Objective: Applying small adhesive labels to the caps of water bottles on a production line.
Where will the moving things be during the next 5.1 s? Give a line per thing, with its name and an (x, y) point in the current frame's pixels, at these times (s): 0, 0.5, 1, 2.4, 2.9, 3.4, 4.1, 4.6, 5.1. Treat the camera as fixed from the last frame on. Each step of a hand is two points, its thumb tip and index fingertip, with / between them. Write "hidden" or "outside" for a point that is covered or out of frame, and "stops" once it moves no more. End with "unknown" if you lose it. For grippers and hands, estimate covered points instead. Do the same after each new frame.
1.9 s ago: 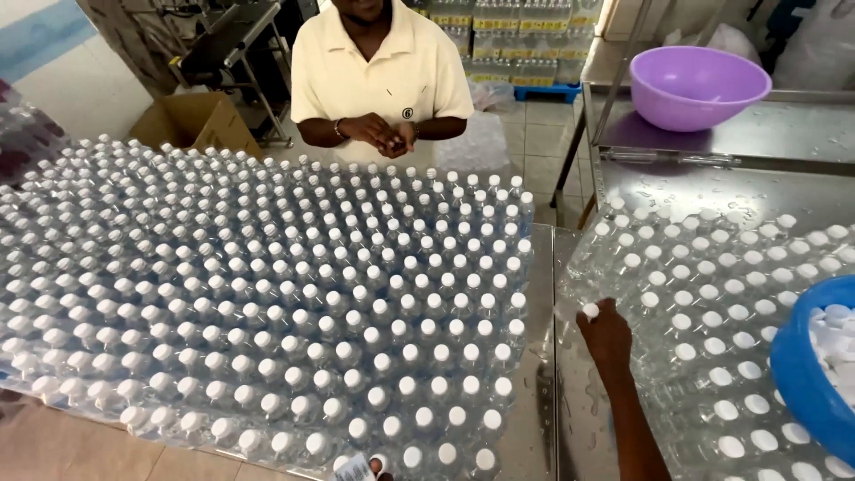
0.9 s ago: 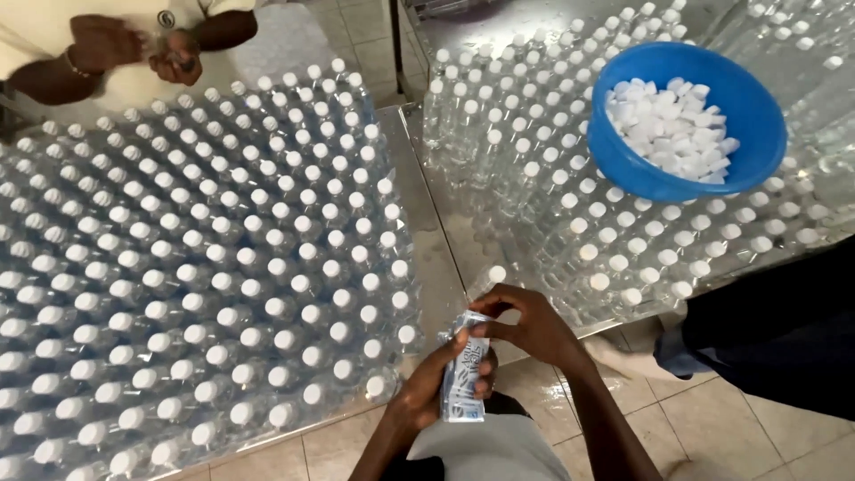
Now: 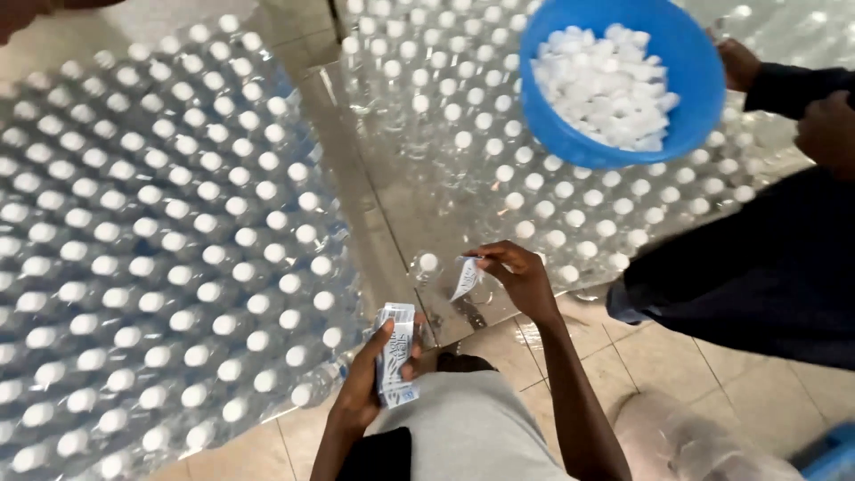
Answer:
stack of blue and white labels: (395, 354) (381, 367) (387, 363) (353, 410) (346, 393) (339, 377) (356, 350) (407, 343) (431, 348)
clear white-capped water bottle: (427, 270) (427, 270) (427, 267) (338, 126) (278, 85) stops
clear white-capped water bottle: hidden hidden hidden hidden (348, 62) (343, 89) (430, 257) stops
single blue and white label: (466, 277) (433, 265) (421, 263) (347, 147) hidden hidden hidden hidden hidden
left hand: (390, 323)/(422, 320) (370, 337)/(399, 329) (376, 332)/(405, 325) (342, 400)/(367, 379) unknown
right hand: (479, 261)/(474, 254) (449, 260)/(447, 248) (427, 284)/(437, 246) (339, 156)/(348, 132) (308, 85)/(315, 92) (333, 85)/(339, 61) (429, 258)/(437, 243) (403, 320)/(402, 296) (454, 316)/(453, 298)

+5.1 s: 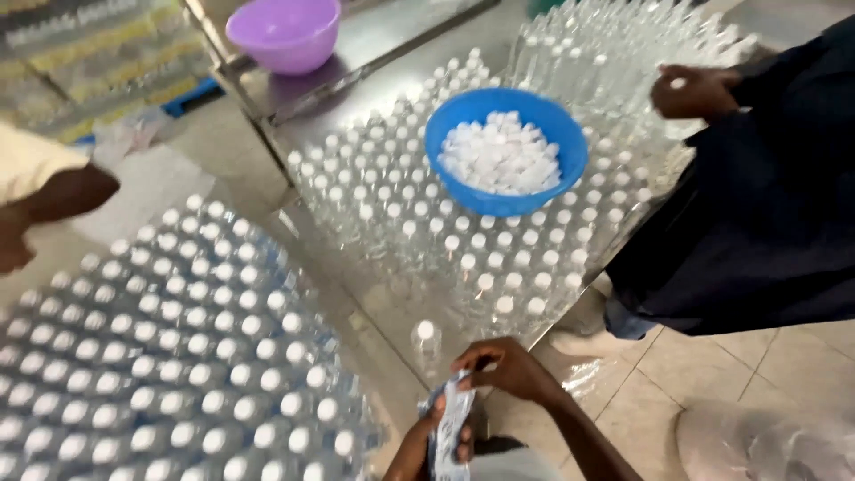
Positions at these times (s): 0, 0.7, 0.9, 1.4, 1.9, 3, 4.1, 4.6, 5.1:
stack of blue and white labels: (452, 430) outside outside outside outside outside (409, 478) outside (441, 449)
clear white-capped water bottle: (426, 343) (426, 343) (426, 343) (429, 340) (432, 337) (286, 269) stops
single blue and white label: hidden (418, 337) (415, 338) (422, 352) (424, 351) (303, 286) stops
left hand: (442, 398)/(470, 407) (374, 456)/(402, 438) (375, 459)/(403, 440) (379, 460)/(409, 443) (371, 472)/(402, 452) outside/(408, 467) (390, 451)/(425, 433) (421, 455)/(446, 455) (422, 419)/(451, 407)
right hand: (459, 388)/(453, 371) (439, 333)/(430, 322) (432, 348)/(429, 320) (433, 357)/(436, 321) (437, 358)/(441, 339) (319, 277)/(313, 248) (418, 338)/(418, 325) (433, 458)/(432, 436) (435, 328)/(432, 319)

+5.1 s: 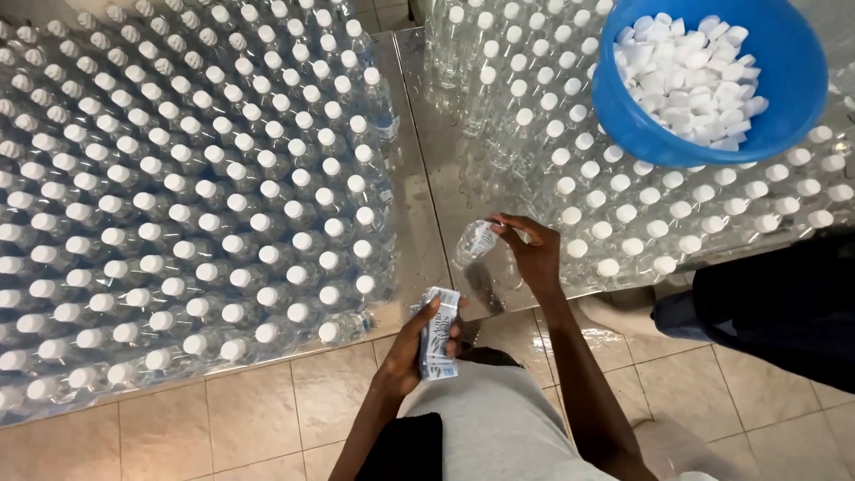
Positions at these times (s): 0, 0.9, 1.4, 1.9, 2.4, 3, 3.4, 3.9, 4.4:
stack of blue and white labels: (440, 333) (426, 348) (410, 354) (388, 374) (389, 362) (386, 354) (408, 329) (440, 332) (439, 336)
clear white-capped water bottle: (476, 242) (477, 241) (476, 231) (397, 128) (377, 93) stops
clear white-capped water bottle: hidden hidden hidden hidden hidden hidden (457, 184) (463, 238) (463, 238)
single blue and white label: (481, 238) (469, 248) (465, 241) (401, 149) (387, 122) hidden hidden hidden hidden
left hand: (437, 300)/(466, 305) (418, 316)/(447, 315) (397, 325)/(427, 321) (370, 346)/(393, 337) (372, 333)/(396, 325) (369, 327)/(395, 317) (398, 298)/(433, 294) (436, 293)/(469, 306) (433, 300)/(465, 309)
right hand: (491, 229)/(493, 218) (465, 260)/(485, 229) (463, 253)/(480, 237) (390, 163)/(404, 138) (383, 148)/(388, 140) (465, 82)/(491, 67) (455, 179)/(467, 168) (452, 306)/(455, 273) (483, 235)/(485, 224)

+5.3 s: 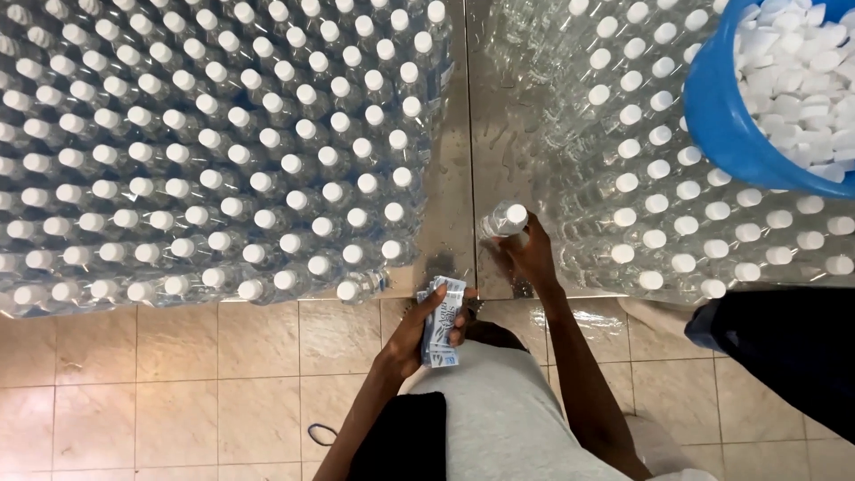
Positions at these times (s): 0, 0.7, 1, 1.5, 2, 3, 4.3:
stack of blue and white labels: (442, 322) (429, 323) (409, 331) (394, 328) (422, 319) (462, 333) (446, 320)
clear white-capped water bottle: (505, 220) (501, 197) (463, 131) (443, 110) stops
clear white-capped water bottle: hidden hidden hidden hidden (544, 159) (506, 237) (506, 237)
single blue and white label: (496, 224) (490, 204) (460, 146) (443, 134) stops
single blue and white label: hidden hidden hidden hidden hidden (477, 308) (509, 233)
left hand: (444, 288)/(474, 293) (424, 287)/(458, 290) (399, 299)/(433, 295) (378, 297)/(411, 291) (418, 285)/(453, 286) (469, 295)/(496, 307) (448, 286)/(476, 293)
right hand: (495, 244)/(519, 209) (483, 220)/(501, 196) (448, 160)/(460, 139) (529, 129)/(546, 96) (540, 150)/(557, 139) (486, 297)/(485, 270) (523, 243)/(523, 225)

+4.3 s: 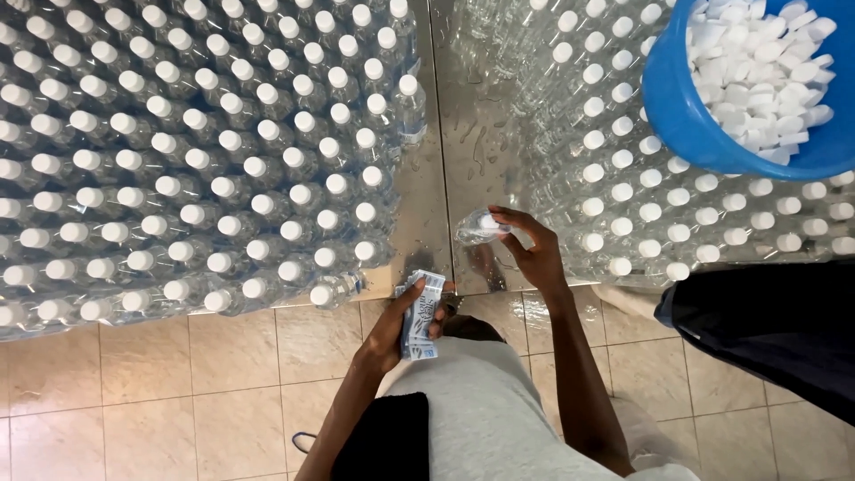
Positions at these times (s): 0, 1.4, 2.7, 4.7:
stack of blue and white labels: (422, 315) (422, 278) (381, 344) (375, 315)
clear white-capped water bottle: (477, 227) (482, 226) (480, 224) (395, 152)
left hand: (423, 281)/(451, 287) (433, 254)/(445, 252) (385, 319)/(397, 314) (382, 298)/(399, 295)
right hand: (495, 233)/(494, 215) (477, 242)/(504, 197) (461, 246)/(481, 224) (503, 150)/(522, 141)

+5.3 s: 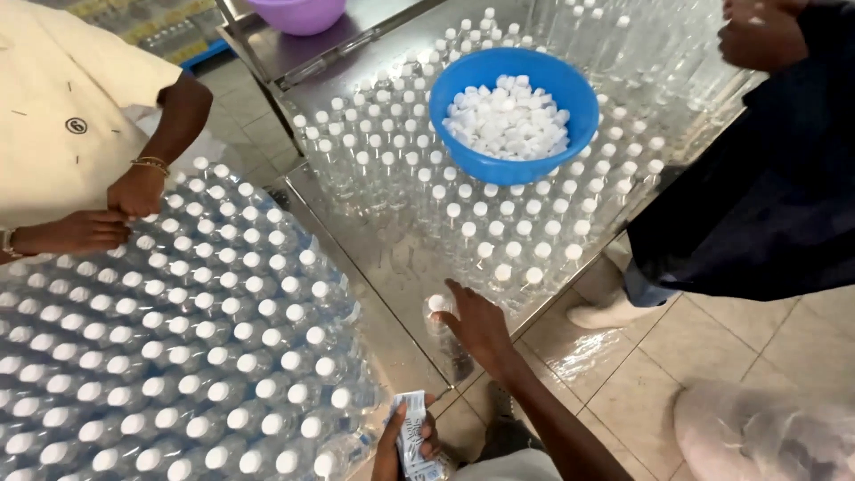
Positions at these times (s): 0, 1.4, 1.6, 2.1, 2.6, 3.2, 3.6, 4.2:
stack of blue and white labels: (415, 436) (468, 409) (451, 408) (440, 428) (430, 451) (418, 476) outside (431, 442)
clear white-capped water bottle: (438, 315) (438, 315) (438, 315) (437, 316) (441, 315) (431, 313) (356, 319) (353, 321)
single blue and white label: hidden (470, 365) (439, 319) (434, 312) (438, 326) (428, 325) (369, 332) hidden
left hand: (404, 407)/(433, 401) (451, 380)/(472, 376) (433, 381)/(456, 363) (421, 399)/(444, 386) (410, 424)/(435, 408) (395, 451)/(420, 432) (383, 470)/(406, 448) (411, 414)/(436, 401)
right hand: (434, 320)/(442, 286) (465, 342)/(460, 339) (445, 301)/(439, 296) (445, 326)/(439, 294) (442, 339)/(443, 304) (428, 339)/(430, 313) (368, 344)/(372, 323) (469, 262)/(484, 251)

